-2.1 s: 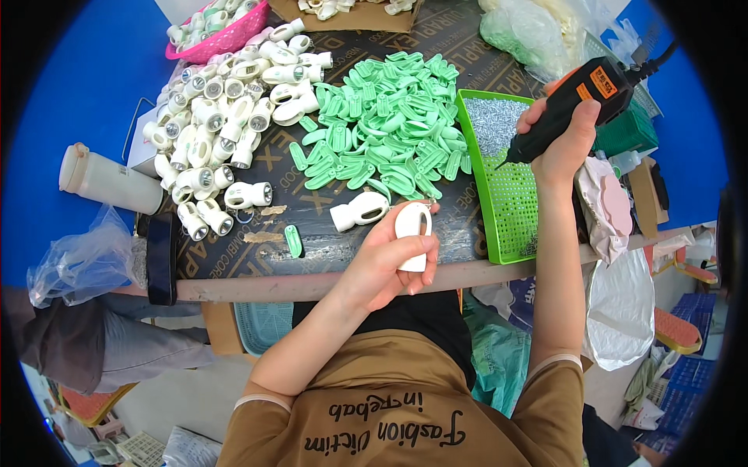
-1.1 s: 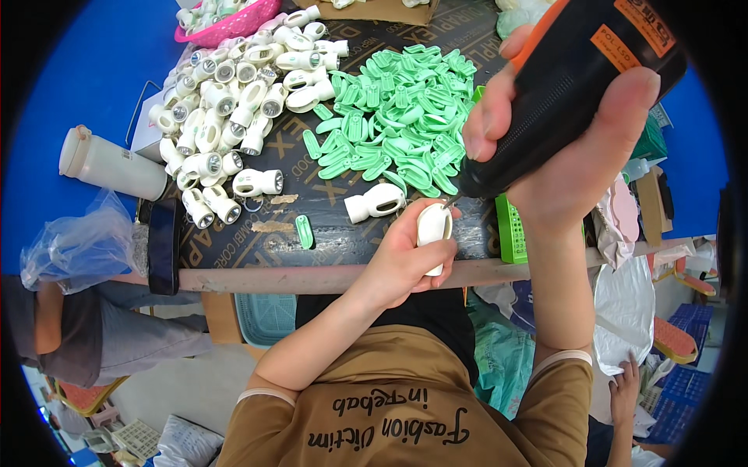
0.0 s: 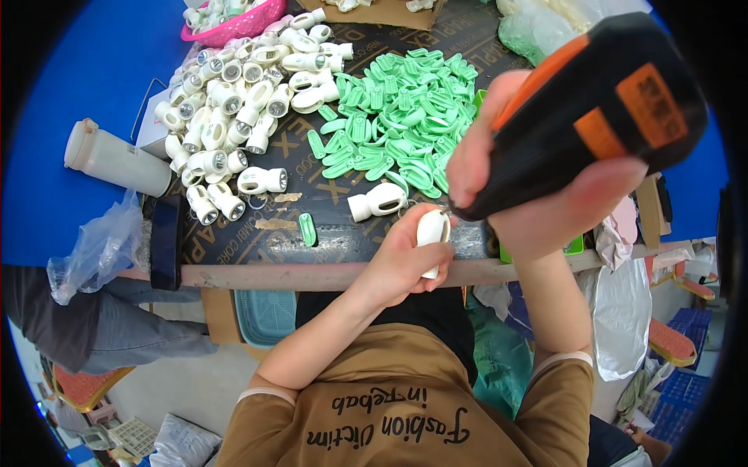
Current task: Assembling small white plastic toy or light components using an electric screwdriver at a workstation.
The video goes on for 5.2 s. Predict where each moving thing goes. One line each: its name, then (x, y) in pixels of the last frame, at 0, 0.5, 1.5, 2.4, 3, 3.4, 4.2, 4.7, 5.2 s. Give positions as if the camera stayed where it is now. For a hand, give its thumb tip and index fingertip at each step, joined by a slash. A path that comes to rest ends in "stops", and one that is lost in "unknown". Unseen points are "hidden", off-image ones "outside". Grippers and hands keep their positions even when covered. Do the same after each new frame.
black and orange electric screwdriver: (579, 119) (636, 146) (597, 136) (618, 180) (593, 166) (578, 182) (649, 167) (611, 143) (607, 144)
white keychain flashlight: (432, 239) (314, 191) stops
white keychain flashlight: (314, 97) (314, 97) (354, 116) (445, 250) (445, 251) (440, 253) (378, 233) stops
white keychain flashlight: hidden hidden hidden (297, 103) (297, 103) (297, 103) (297, 103) (316, 118) (339, 138)
left hand: (452, 250)/(454, 222) (366, 152)/(344, 142) (367, 145)/(369, 90) (469, 255)/(471, 221) (468, 254)/(465, 223) (464, 255)/(462, 222) (395, 180)/(375, 170) (303, 104)/(286, 78) (327, 130)/(354, 104)
right hand: (631, 178)/(488, 84) (680, 157)/(631, 104) (624, 146)/(580, 109) (702, 276)/(596, 114) (657, 210)/(492, 114) (648, 249)/(525, 137) (635, 143)/(642, 124) (629, 149)/(589, 119) (621, 141)/(587, 121)

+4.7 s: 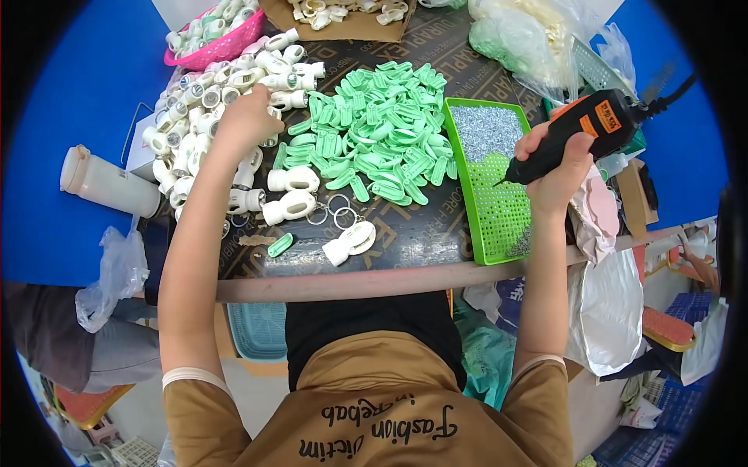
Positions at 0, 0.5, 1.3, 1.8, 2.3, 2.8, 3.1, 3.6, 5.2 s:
black and orange electric screwdriver: (575, 134) (572, 136) (566, 117) (533, 110) (525, 146) (547, 153) (589, 152) (567, 137) (516, 113)
white keychain flashlight: (349, 243) (349, 243) (349, 243) (349, 243) (349, 243) (349, 243) (299, 229) stops
white keychain flashlight: (281, 141) (300, 158) (415, 238) (413, 240) (412, 247) (426, 244) (388, 216) stops
white keychain flashlight: hidden hidden (242, 168) (242, 168) (242, 168) (242, 168) (242, 168) (246, 147) (402, 248)
left hand: (278, 124)/(262, 100) (289, 152)/(316, 124) (428, 241)/(428, 209) (430, 244)/(429, 211) (429, 251)/(430, 220) (445, 252)/(440, 223) (376, 226)/(373, 204) (248, 162)/(240, 137) (420, 255)/(427, 225)
right hand: (593, 138)/(552, 113) (585, 131)/(551, 116) (670, 194)/(537, 47) (628, 159)/(458, 79) (581, 207)/(436, 138) (617, 190)/(508, 98) (653, 170)/(579, 104) (594, 143)/(542, 111) (615, 142)/(443, 85)

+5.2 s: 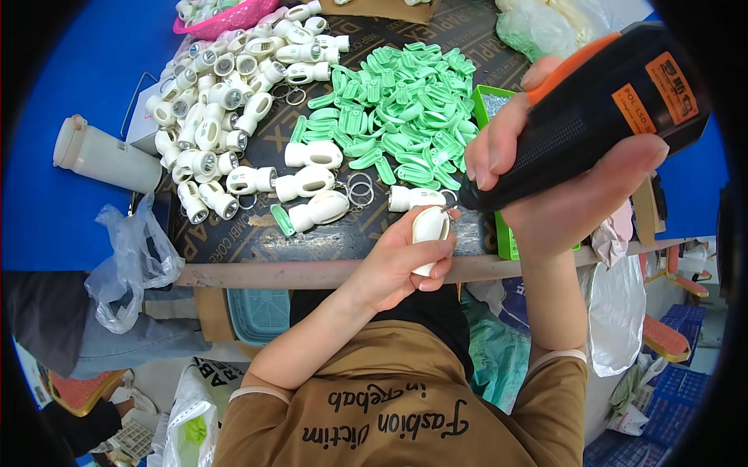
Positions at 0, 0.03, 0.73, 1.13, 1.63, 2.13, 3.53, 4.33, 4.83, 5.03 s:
black and orange electric screwdriver: (587, 114) (586, 116) (577, 157) (593, 185) (626, 149) (602, 140) (598, 142) (593, 133) (582, 132) (577, 146)
white keychain flashlight: (430, 237) (430, 237) (433, 244) (441, 243) (336, 237) stops
white keychain flashlight: (251, 180) (251, 180) (251, 180) (251, 180) (251, 180) (347, 175) (424, 244) (425, 243) (420, 245) (414, 245)
left hand: (449, 246)/(456, 214) (449, 246)/(456, 214) (452, 253)/(457, 226) (457, 259)/(459, 225) (251, 193)/(259, 157) (340, 190)/(317, 179) (441, 247)/(436, 217) (445, 253)/(445, 217) (438, 255)/(439, 218) (430, 259)/(438, 221)
right hand: (671, 163)/(509, 71) (671, 162)/(506, 72) (651, 221)/(517, 117) (676, 272)/(557, 96) (668, 166)/(623, 115) (632, 152)/(581, 115) (631, 158)/(577, 114) (699, 219)/(546, 75) (671, 206)/(504, 77) (655, 226)/(486, 93)

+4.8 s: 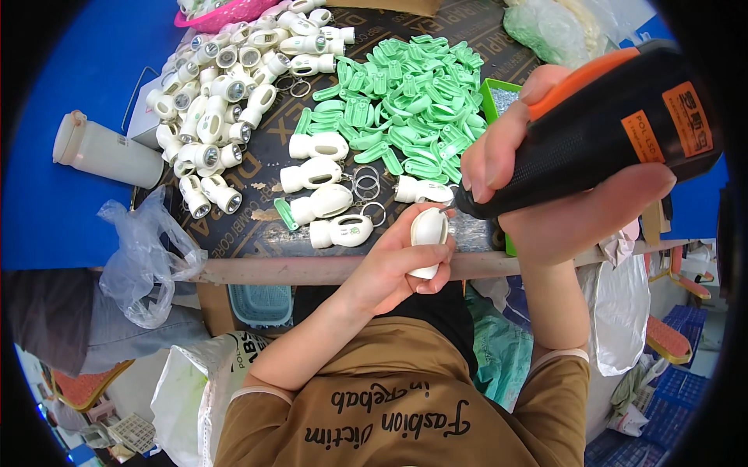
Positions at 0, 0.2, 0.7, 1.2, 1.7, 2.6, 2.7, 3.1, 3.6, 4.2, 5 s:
black and orange electric screwdriver: (598, 128) (594, 143) (585, 157) (631, 169) (640, 152) (609, 137) (622, 141) (639, 182) (631, 182) (624, 219) (616, 205)
white keychain flashlight: (428, 241) (422, 241) (423, 248) (405, 227) (384, 203) stops
white keychain flashlight: hidden hidden hidden hidden hidden (446, 256) (448, 253) (447, 237) stops
left hand: (445, 251)/(447, 214) (437, 255)/(446, 216) (436, 262)/(447, 223) (429, 242)/(433, 193) (264, 119)/(256, 92) (464, 301)/(473, 243) (467, 287)/(468, 247) (470, 250)/(460, 217) (466, 247)/(457, 222) (463, 243)/(454, 223) (463, 246)/(456, 228)
right hand: (685, 209)/(519, 69) (670, 229)/(500, 84) (669, 257)/(498, 116) (700, 219)/(628, 98) (677, 174)/(624, 115) (636, 151)/(588, 112) (655, 157)/(601, 105) (711, 253)/(629, 115) (699, 287)/(602, 107) (654, 367)/(538, 140) (661, 310)/(538, 136)

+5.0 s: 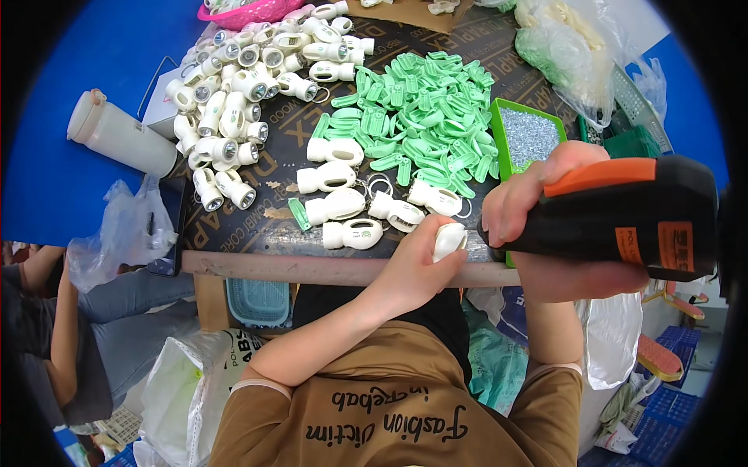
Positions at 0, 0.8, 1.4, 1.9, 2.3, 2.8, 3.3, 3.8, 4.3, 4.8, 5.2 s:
black and orange electric screwdriver: (608, 216) (600, 220) (640, 206) (618, 166) (613, 161) (612, 163) (638, 187) (630, 177) (611, 200) (606, 219) (650, 212)
white keychain flashlight: (449, 242) (447, 247) (402, 240) stops
white keychain flashlight: (298, 86) (298, 86) (298, 86) (329, 110) (372, 146) (465, 254) (461, 254) (460, 254) (457, 257) (456, 257) (444, 246)
left hand: (466, 254)/(459, 237) (463, 260)/(457, 242) (359, 133)/(342, 120) (295, 88)/(285, 74) (327, 140)/(381, 122) (475, 259)/(477, 226) (474, 268)/(476, 230) (474, 266)/(476, 230) (474, 264)/(471, 238) (475, 266)/(472, 240) (437, 241)/(453, 204)
right hand: (648, 306)/(543, 155) (639, 294)/(550, 170) (683, 243)/(636, 154) (647, 179)/(603, 137) (638, 173)/(594, 137) (637, 176)/(593, 139) (703, 247)/(626, 123) (691, 242)/(584, 112) (645, 277)/(535, 161) (641, 286)/(559, 180) (690, 255)/(643, 163)

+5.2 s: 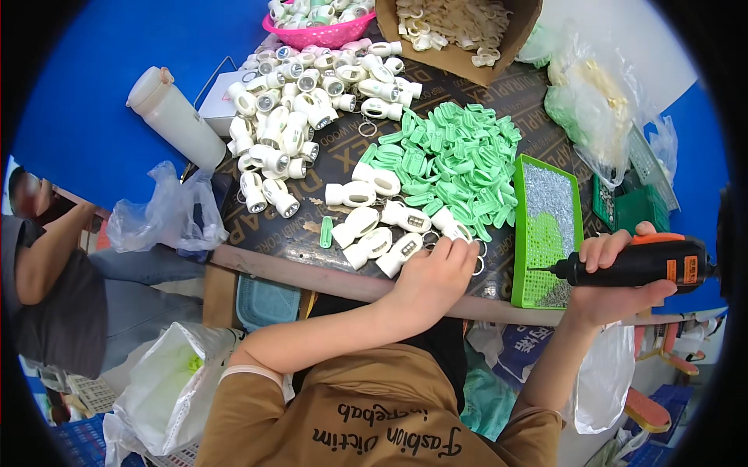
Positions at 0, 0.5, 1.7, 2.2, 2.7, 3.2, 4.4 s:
black and orange electric screwdriver: (640, 262) (647, 251) (622, 229) (615, 227) (635, 235) (620, 232) (631, 279)
white keychain flashlight: (459, 277) (445, 262) stops
left hand: (453, 275)/(473, 244) (386, 90)/(390, 82) (477, 304)/(484, 273) (478, 294)/(482, 269) (476, 289)/(483, 266) (473, 290)/(482, 264) (478, 294)/(481, 262)
right hand: (675, 298)/(639, 219) (677, 276)/(647, 217) (642, 245)/(609, 202) (634, 240)/(602, 200) (680, 266)/(626, 184) (661, 303)/(584, 184) (671, 336)/(643, 211)

